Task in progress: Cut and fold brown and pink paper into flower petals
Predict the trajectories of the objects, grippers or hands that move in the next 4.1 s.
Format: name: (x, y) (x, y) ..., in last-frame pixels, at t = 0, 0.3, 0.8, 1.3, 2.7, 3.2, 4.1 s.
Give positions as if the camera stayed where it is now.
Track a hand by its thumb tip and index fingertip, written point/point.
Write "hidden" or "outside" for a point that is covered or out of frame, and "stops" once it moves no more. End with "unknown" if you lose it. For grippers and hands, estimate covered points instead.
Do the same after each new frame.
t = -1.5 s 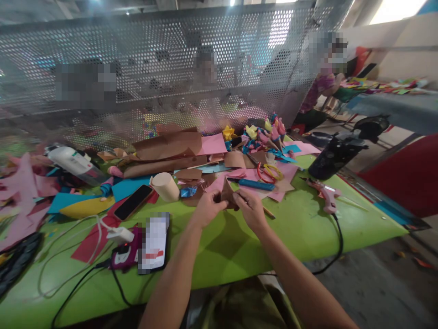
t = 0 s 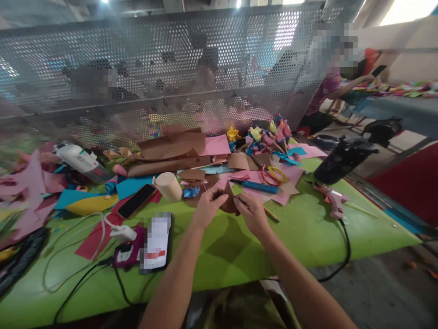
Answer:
left hand: (229, 196)/(230, 196) (228, 195)/(229, 196) (228, 194)/(227, 195) (224, 192)/(225, 193) stops

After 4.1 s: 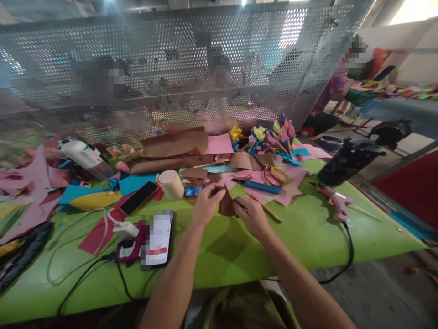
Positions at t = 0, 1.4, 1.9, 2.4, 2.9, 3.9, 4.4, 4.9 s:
small folded brown paper piece: (227, 203) (230, 199) (232, 198) (232, 197) (232, 196) (233, 195) (230, 197) (229, 198)
left hand: (226, 191)/(226, 192) (232, 196)/(232, 197) (233, 197)/(233, 197) (233, 199)/(233, 199) (233, 201)/(233, 200) (234, 199)/(234, 198) (232, 194)/(233, 194) (232, 193)/(231, 194)
right hand: (234, 204)/(239, 213) (236, 200)/(239, 210) (237, 199)/(239, 209) (237, 198)/(239, 207) (237, 195)/(241, 207) (237, 196)/(242, 208) (234, 199)/(240, 211) (233, 200)/(239, 212)

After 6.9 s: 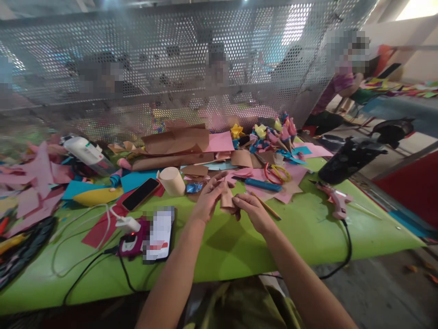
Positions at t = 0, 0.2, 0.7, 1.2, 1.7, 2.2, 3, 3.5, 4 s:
small folded brown paper piece: (227, 196) (225, 197) (233, 196) (241, 195) (237, 190) (238, 191) (232, 188) (233, 190) (236, 188)
left hand: (226, 183)/(228, 174) (225, 180)/(226, 175) (226, 183)/(227, 176) (234, 202)/(243, 188) (234, 191)/(239, 192) (233, 193)/(235, 197) (225, 183)/(235, 189) (229, 184)/(238, 191) (238, 198)/(237, 185)
right hand: (232, 199)/(234, 211) (231, 199)/(233, 211) (238, 199)/(234, 197) (246, 196)/(248, 198) (241, 195)/(238, 188) (239, 196)/(234, 194) (239, 197)/(238, 186) (239, 198)/(236, 193) (240, 196)/(239, 194)

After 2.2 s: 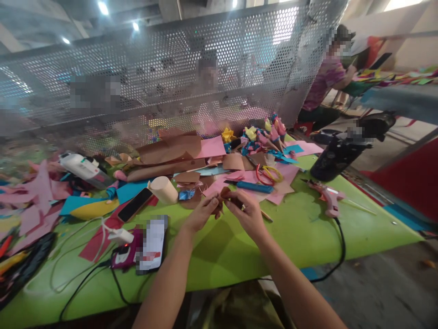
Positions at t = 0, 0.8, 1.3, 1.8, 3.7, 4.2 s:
small folded brown paper piece: (225, 196) (219, 194) (221, 197) (224, 193) (216, 184) (213, 183)
left hand: (219, 200)/(224, 203) (212, 190)/(225, 195) (216, 191)/(228, 196) (228, 203)/(226, 190) (219, 192)/(218, 191) (215, 190)/(217, 188)
right hand: (225, 202)/(222, 201) (226, 203)/(225, 192) (226, 204)/(223, 200) (227, 201)/(227, 200) (253, 209)/(249, 203) (251, 186)/(250, 182)

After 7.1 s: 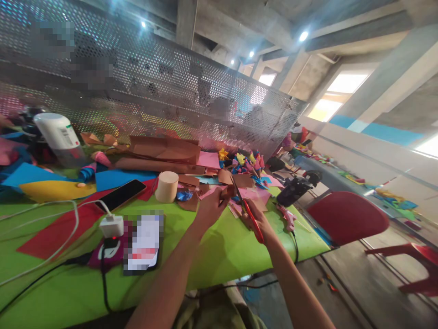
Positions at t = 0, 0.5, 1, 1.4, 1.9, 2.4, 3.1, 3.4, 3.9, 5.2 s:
small folded brown paper piece: (228, 193) (228, 193) (229, 194) (229, 194) (230, 195) (230, 197) (230, 199) (230, 198) (223, 191) (217, 193)
scissors with red and yellow handles: (247, 208) (248, 209) (249, 210) (250, 211) (253, 213) (256, 215) (258, 216) (259, 213) (255, 198) (260, 203)
left hand: (227, 198)/(223, 199) (227, 198)/(224, 199) (225, 201)/(225, 195) (225, 202)/(225, 195) (225, 203)/(225, 195) (225, 205)/(226, 199) (225, 207)/(227, 200) (226, 206)/(227, 200) (226, 200)/(225, 194) (220, 201)/(215, 195)
right hand: (239, 214)/(237, 205) (240, 214)/(238, 205) (241, 218)/(240, 208) (243, 218)/(242, 208) (244, 219)/(244, 209) (247, 221)/(246, 211) (251, 224)/(249, 212) (251, 218)/(250, 209) (255, 198)/(254, 194) (219, 202)/(216, 203)

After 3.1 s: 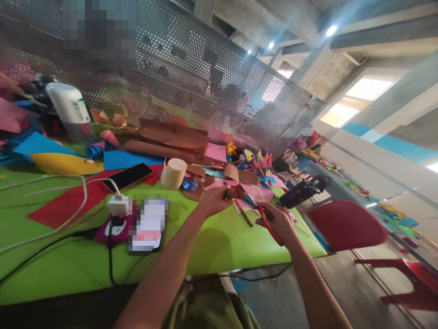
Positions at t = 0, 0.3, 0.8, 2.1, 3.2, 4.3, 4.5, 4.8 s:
small folded brown paper piece: (236, 193) (236, 192) (230, 184) (223, 186) (228, 186) (229, 191) stops
scissors with red and yellow handles: (262, 213) (264, 210) (259, 195) (263, 201) stops
left hand: (230, 200)/(233, 194) (231, 199)/(232, 194) (232, 193)/(231, 187) (225, 194)/(220, 187) (229, 187)/(226, 187) (225, 192)/(225, 193) (224, 190)/(224, 194) (225, 188)/(222, 194)
right hand: (254, 220)/(253, 208) (254, 214)/(254, 206) (259, 196)/(258, 192) (227, 194)/(223, 195) (231, 189)/(230, 191) (230, 190)/(226, 192) (231, 188)/(228, 190) (233, 186)/(227, 189)

